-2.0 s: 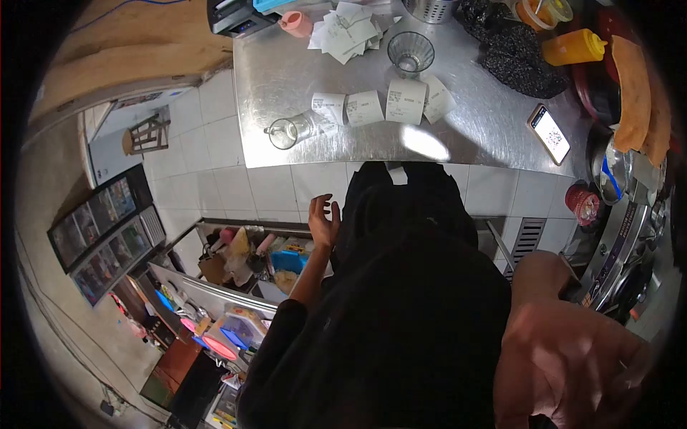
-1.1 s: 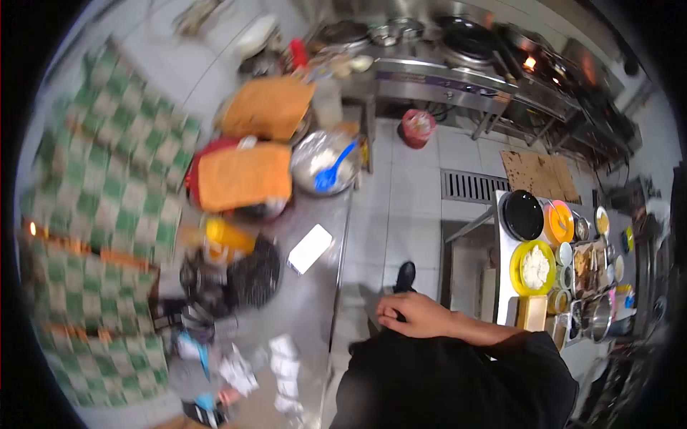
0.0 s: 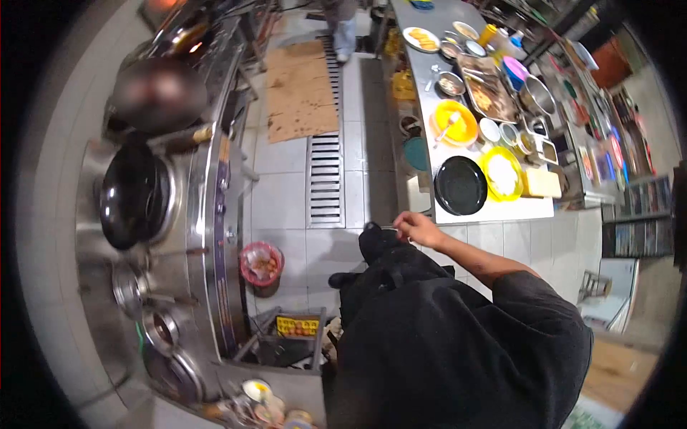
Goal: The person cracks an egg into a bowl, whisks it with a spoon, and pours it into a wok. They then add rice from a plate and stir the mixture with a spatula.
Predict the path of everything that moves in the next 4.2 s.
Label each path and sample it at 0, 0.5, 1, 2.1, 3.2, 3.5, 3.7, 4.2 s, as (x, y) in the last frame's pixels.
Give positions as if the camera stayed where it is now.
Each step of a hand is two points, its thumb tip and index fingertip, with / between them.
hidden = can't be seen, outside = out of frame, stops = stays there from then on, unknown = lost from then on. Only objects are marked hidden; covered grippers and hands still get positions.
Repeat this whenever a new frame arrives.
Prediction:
small steel bowl of chopped ingredients: (451, 84) (453, 82) (446, 81) (273, 170) (189, 255) stops
left hand: (301, 336)/(303, 334) (296, 283)/(299, 282) (295, 191)/(298, 192) (204, 244)/(200, 261) (235, 304)/(234, 309) (267, 293)/(265, 294) (273, 267)/(277, 269) (383, 232)/(378, 233)
right hand: (399, 222)/(396, 224) (455, 87)/(454, 93) (455, 86)/(460, 89) (286, 159)/(285, 150) (207, 233)/(204, 222) (297, 223)/(304, 218) (368, 257)/(379, 265) (494, 288)/(495, 282)

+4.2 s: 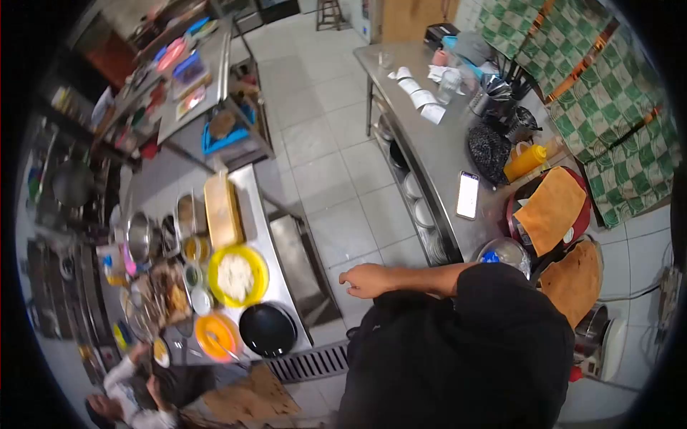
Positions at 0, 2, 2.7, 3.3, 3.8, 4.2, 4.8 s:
metal tablespoon: hidden hidden (253, 338) (296, 402) outside outside outside
left hand: (338, 357)/(341, 355) (324, 347)/(327, 351) (298, 360)/(295, 360) (374, 406)/(378, 403) outside stops
right hand: (350, 288)/(345, 280) (384, 90)/(373, 87) (253, 326)/(260, 325) (288, 394)/(292, 392) outside outside outside

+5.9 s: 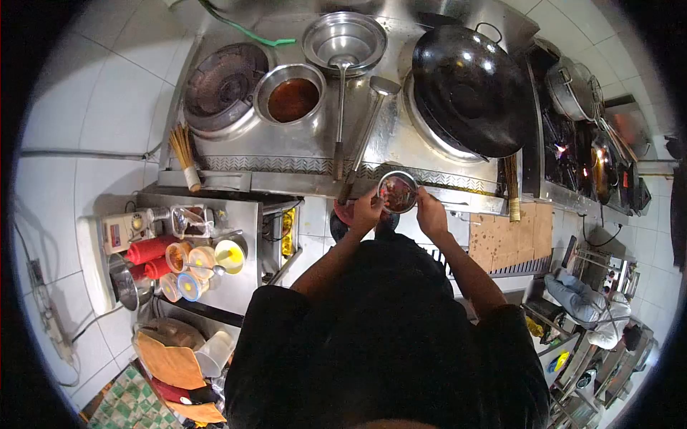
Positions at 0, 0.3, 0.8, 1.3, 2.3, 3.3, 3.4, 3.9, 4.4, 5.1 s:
left hand: (383, 197)/(383, 187) (381, 197)/(381, 187) (382, 195)/(380, 187) (383, 195)/(375, 189) (371, 210)/(363, 198) (492, 198)/(500, 164) (492, 199)/(500, 164) (492, 204)/(500, 169) (411, 219)/(410, 208) (432, 281)/(435, 275)
right hand: (421, 195)/(422, 192) (422, 206)/(422, 204) (412, 202)/(415, 203) (434, 189)/(436, 187) (474, 219)/(466, 221) (483, 227)/(468, 220) (483, 227)/(469, 221) (483, 229)/(468, 224) (432, 248)/(432, 247) (389, 359)/(383, 354)

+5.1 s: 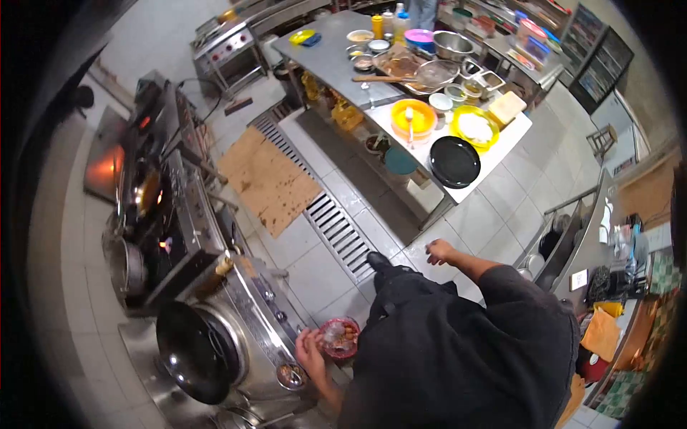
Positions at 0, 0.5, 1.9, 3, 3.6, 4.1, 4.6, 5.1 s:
wire strainer with wooden handle: (419, 77) (419, 77) (285, 90) outside outside hidden hidden hidden
left hand: (309, 333)/(306, 326) (394, 203)/(396, 205) (280, 143)/(275, 162) outside outside (308, 290)/(297, 287) (341, 269)/(339, 271) (345, 277)/(344, 280)
right hand: (426, 244)/(427, 250) (471, 176)/(472, 183) (416, 119)/(417, 116) (353, 228)/(345, 226) (391, 248)/(390, 241) (442, 250)/(440, 251) (477, 272)/(477, 272) (512, 258)/(514, 263)

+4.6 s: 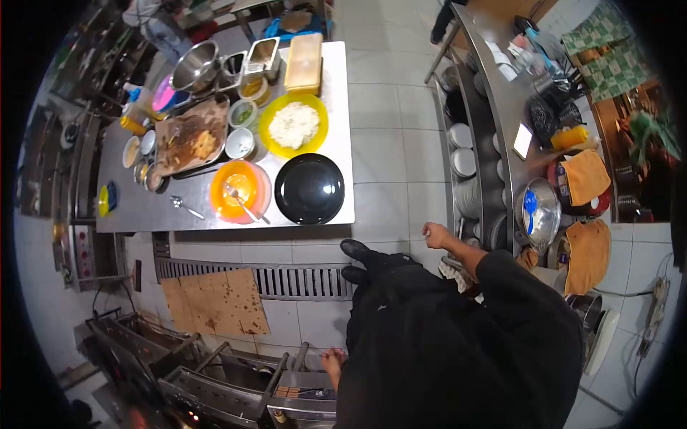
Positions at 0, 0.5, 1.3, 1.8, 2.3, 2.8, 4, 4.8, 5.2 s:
shallow white bowl: hidden hidden (483, 74) (466, 73) (441, 73) (391, 109) (368, 157) (334, 211) (301, 202)
left hand: (333, 344)/(334, 346) (341, 339)/(343, 340) (337, 202)/(341, 207) (342, 142)/(344, 147) (332, 174)/(333, 181) (337, 138)/(348, 140) (360, 167)/(341, 161) (312, 233)/(313, 219) (290, 223)/(289, 217)
right hand: (426, 235)/(426, 232) (444, 186)/(449, 186) (478, 79)/(488, 82) (473, 102)/(475, 105) (445, 89)/(446, 86) (429, 138)/(425, 134) (418, 184)/(414, 184) (420, 99)/(432, 121) (281, 59)/(284, 61)

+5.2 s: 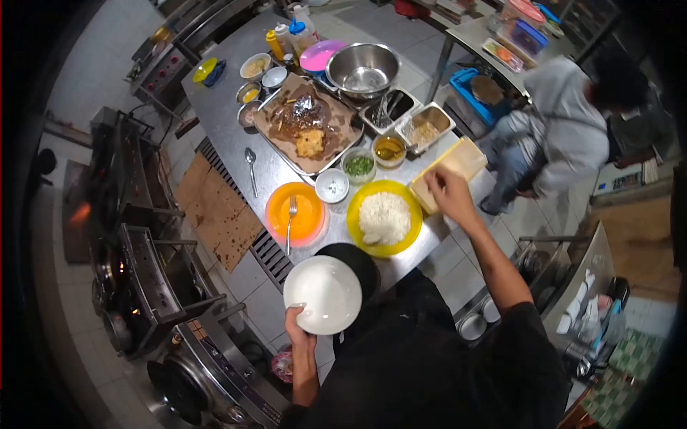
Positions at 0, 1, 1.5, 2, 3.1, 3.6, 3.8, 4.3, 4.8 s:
shallow white bowl: (322, 295) (344, 258) (347, 237) (356, 230) (359, 131) (378, 114) (364, 128) (343, 150) (347, 145)
large steel mixing bowl: (363, 70) (323, 46) stops
metal sauce spoon: hidden hidden hidden (395, 105) (406, 80) (383, 76) (397, 77) (397, 100) (408, 97)
left hand: (299, 305)/(306, 292) (321, 273)/(323, 264) (322, 248)/(326, 239) (330, 239)/(334, 233) (343, 142)/(341, 141) (359, 125)/(356, 123) (348, 142)/(346, 140) (327, 165)/(326, 162) (330, 159)/(328, 154)
right hand: (431, 174)/(432, 174) (346, 33)/(350, 44) (399, 94)/(397, 92) (395, 93)/(395, 100) (418, 53)/(417, 62) (407, 61)/(402, 68) (420, 55)/(414, 63) (401, 89)/(401, 94) (424, 71)/(421, 79)

